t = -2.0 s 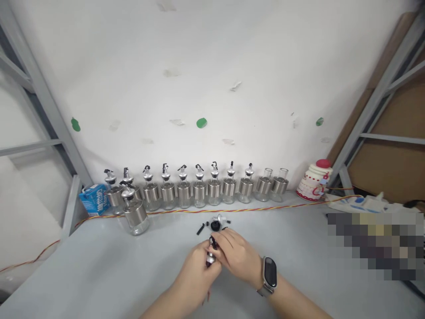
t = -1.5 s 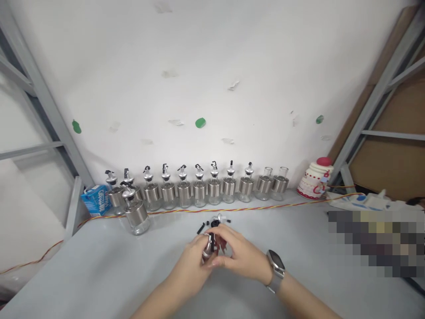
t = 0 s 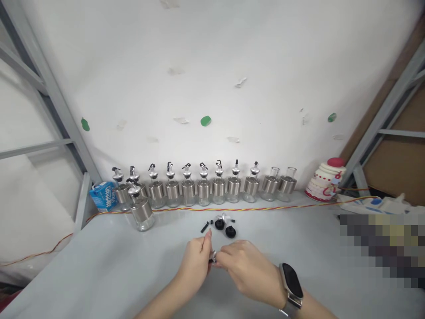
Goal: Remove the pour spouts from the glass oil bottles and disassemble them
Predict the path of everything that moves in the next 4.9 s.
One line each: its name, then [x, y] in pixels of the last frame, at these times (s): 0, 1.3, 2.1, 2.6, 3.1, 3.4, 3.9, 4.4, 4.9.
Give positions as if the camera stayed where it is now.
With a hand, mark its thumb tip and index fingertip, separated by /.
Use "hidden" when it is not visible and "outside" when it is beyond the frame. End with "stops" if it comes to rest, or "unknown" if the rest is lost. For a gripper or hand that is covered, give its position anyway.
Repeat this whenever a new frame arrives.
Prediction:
silver pour spout: [212, 257] [203, 234] [199, 225] stops
small black spout lever: hidden [241, 215] [232, 224] [232, 225] [229, 218] stops
glass oil bottle with steel sleeve: [141, 212] [141, 212] [141, 212] [137, 205] [144, 205] [199, 231] [209, 247] [198, 243] [197, 241]
silver pour spout with black flip cap: [134, 189] [134, 189] [134, 189] [133, 189] [137, 188] [192, 201] [224, 224] [240, 241] [238, 246]
black rubber stopper: hidden hidden hidden hidden hidden [194, 209] [217, 231] [226, 240] [225, 244]
left hand: [213, 231]/[207, 255] [208, 227]/[208, 237] [198, 224]/[197, 207] [155, 196]/[113, 196] [159, 199]/[144, 195] [210, 235]/[202, 214] [211, 248]/[214, 228] [204, 245]/[215, 230] [206, 243]/[216, 230]
right hand: [228, 263]/[224, 271] [244, 216]/[240, 220] [238, 221]/[230, 220] [233, 233]/[234, 222] [232, 219]/[233, 205] [231, 219]/[222, 211] [228, 248]/[221, 225] [228, 245]/[229, 226] [228, 253]/[227, 235]

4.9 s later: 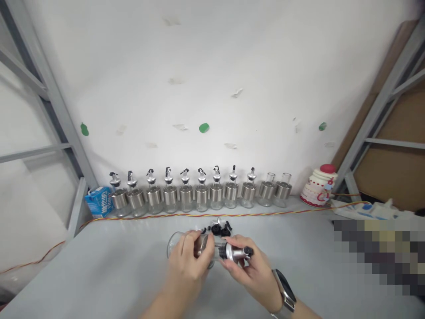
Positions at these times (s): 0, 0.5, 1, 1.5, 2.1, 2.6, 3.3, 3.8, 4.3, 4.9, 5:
glass oil bottle with steel sleeve: [195, 248] [209, 269] [204, 264] [206, 264] [206, 271] [203, 284] [212, 295] [217, 282] [211, 300] [218, 298] [215, 297]
silver pour spout with black flip cap: [236, 253] [234, 244] [230, 239] [225, 234] [222, 231] [226, 234] [233, 243] [229, 239] [242, 254] [237, 243] [238, 242]
black rubber stopper: [223, 251] [226, 251] [221, 243] [219, 242] [218, 240] [223, 242] [229, 257] [224, 251] [233, 264] [231, 254] [232, 253]
left hand: [204, 250]/[214, 237] [210, 275]/[216, 258] [206, 274]/[212, 255] [206, 275]/[210, 256] [217, 293]/[216, 267] [209, 275]/[227, 267] outside/[232, 285] [229, 295]/[229, 259] outside/[235, 292] outside/[235, 280] [222, 318]/[237, 290]
right hand: [226, 260]/[225, 241] [228, 254]/[223, 236] [225, 247]/[226, 239] [219, 233]/[224, 239] [225, 236]/[218, 237] [229, 232]/[224, 241] [233, 252]/[227, 248] [222, 240]/[225, 241] [242, 269]/[230, 248] [235, 252]/[227, 246] [240, 255]/[227, 245]

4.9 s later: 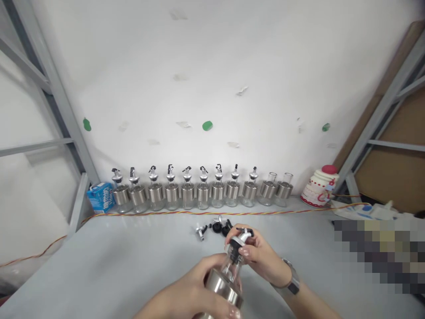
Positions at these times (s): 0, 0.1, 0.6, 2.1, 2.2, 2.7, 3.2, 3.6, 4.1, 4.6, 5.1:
glass oil bottle with steel sleeve: [220, 294] [218, 293] [219, 285] [208, 258] [210, 261] [210, 262] [210, 262] [213, 265] [214, 266] [222, 281] [173, 215]
silver pour spout with black flip cap: [240, 240] [242, 240] [232, 229] [233, 250] [234, 252] [239, 255] [236, 243] [239, 255] [252, 234] [261, 219] [237, 250]
black rubber stopper: [234, 252] [235, 251] [233, 242] [227, 241] [229, 241] [232, 243] [233, 244] [234, 244] [237, 243] [265, 208] [220, 245]
left hand: outside/[237, 277] [226, 314]/[240, 286] [233, 301]/[233, 266] [202, 261]/[217, 236] [204, 265]/[218, 238] [210, 270]/[220, 243] [209, 269]/[220, 241] [213, 276]/[222, 256] [213, 274]/[222, 246] [228, 299]/[230, 274] [185, 212]/[173, 200]
right hand: [238, 249]/[230, 243] [243, 252]/[230, 243] [241, 245]/[227, 236] [223, 236]/[227, 245] [224, 235]/[229, 248] [228, 231]/[231, 247] [223, 240]/[228, 246] [228, 229]/[232, 249] [229, 235]/[233, 242] [255, 207]/[254, 215] [226, 226]/[228, 235]

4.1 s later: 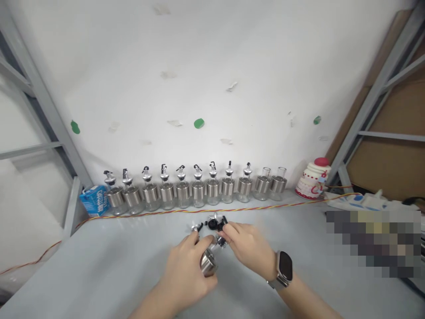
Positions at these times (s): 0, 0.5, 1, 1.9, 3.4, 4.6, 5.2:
glass oil bottle with steel sleeve: [207, 263] [214, 277] [165, 215] [191, 247] hidden [286, 186] [286, 186]
silver pour spout with black flip cap: [245, 230] [255, 214] [232, 246] hidden hidden [216, 242] [210, 235]
black rubber stopper: [221, 240] [252, 204] [210, 243] stops
left hand: [207, 271]/[217, 243] [221, 294]/[224, 270] [179, 211]/[167, 200] [203, 249]/[197, 224] [209, 249]/[213, 224] [214, 251]/[211, 256] [211, 249]/[210, 238]
right hand: [223, 232]/[227, 239] [248, 202]/[248, 211] [222, 223]/[224, 231] [196, 282]/[195, 245] unknown

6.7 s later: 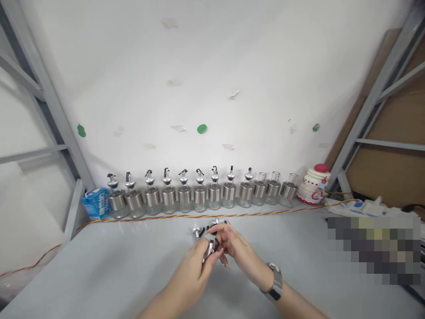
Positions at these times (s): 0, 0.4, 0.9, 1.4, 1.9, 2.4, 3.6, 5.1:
silver pour spout with black flip cap: [210, 251] [210, 246] [209, 245] [210, 248] [211, 247] [210, 249] [209, 250] [213, 259]
left hand: [215, 251]/[216, 258] [211, 250]/[213, 249] [209, 250]/[212, 243] [206, 253]/[212, 236] [206, 253]/[213, 239] [207, 255]/[214, 240] [208, 256]/[213, 249] [210, 244]/[215, 265]
right hand: [226, 225]/[211, 232] [216, 240]/[217, 249] [218, 236]/[219, 246] [215, 241]/[219, 247] [217, 239]/[222, 249] [216, 241]/[222, 252] [218, 240]/[220, 249] [213, 238]/[221, 254]

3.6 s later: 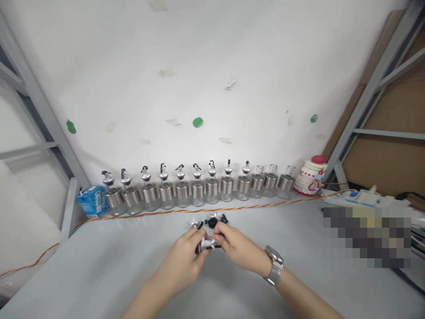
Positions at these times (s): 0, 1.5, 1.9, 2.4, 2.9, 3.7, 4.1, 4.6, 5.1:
silver pour spout with black flip cap: [207, 244] [211, 252] [209, 249] [211, 249] [208, 246] [204, 239] [206, 244] [209, 249] [208, 250]
left hand: [205, 249]/[211, 242] [208, 237]/[213, 257] [207, 235]/[209, 253] [214, 232]/[211, 252] unknown
right hand: [215, 234]/[218, 242] [211, 231]/[219, 247] [209, 238]/[217, 255] [211, 232]/[220, 250] [211, 243]/[204, 229] [205, 249]/[204, 224] [209, 251]/[206, 233] [214, 244]/[208, 242] [208, 252]/[206, 237]

